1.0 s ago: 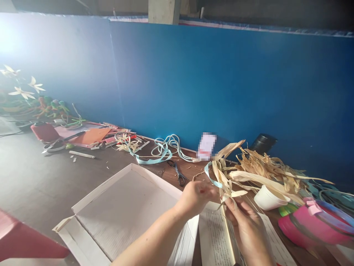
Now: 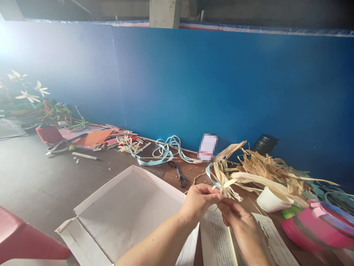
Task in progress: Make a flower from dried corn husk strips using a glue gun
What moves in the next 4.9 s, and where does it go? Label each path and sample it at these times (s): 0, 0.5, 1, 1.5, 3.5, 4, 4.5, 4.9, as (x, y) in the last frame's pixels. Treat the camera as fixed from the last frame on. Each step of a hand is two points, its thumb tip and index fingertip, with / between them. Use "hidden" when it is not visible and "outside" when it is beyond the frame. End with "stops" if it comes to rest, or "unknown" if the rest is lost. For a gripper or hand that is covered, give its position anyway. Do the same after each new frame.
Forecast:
corn husk flower with thin stem: (226, 188) (227, 191) (225, 193) (226, 198) (229, 201) (232, 208) stops
left hand: (228, 198)/(221, 196) (227, 196)/(228, 200) (226, 202)/(221, 201) (230, 204)/(226, 203) (230, 209)/(232, 205) (236, 211)/(235, 210) (234, 209)/(233, 206) (235, 209)/(235, 206)
right hand: (220, 202)/(218, 200) (218, 204)/(216, 204) (217, 207)/(217, 210) (240, 196)/(233, 193) unknown

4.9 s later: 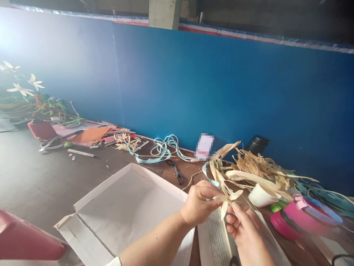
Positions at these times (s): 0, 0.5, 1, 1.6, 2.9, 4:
corn husk flower with thin stem: (228, 199) (227, 198) (225, 195) (226, 198) (224, 194) (221, 194)
left hand: (230, 202)/(229, 199) (227, 200)/(227, 198) (228, 199)/(227, 198) (226, 200)/(227, 196) (227, 197)/(226, 198) (225, 203)/(221, 200)
right hand: (233, 200)/(231, 204) (243, 207)/(241, 202) (226, 212)/(225, 196) (234, 210)/(234, 196) (241, 208)/(250, 192) (235, 207)/(231, 201)

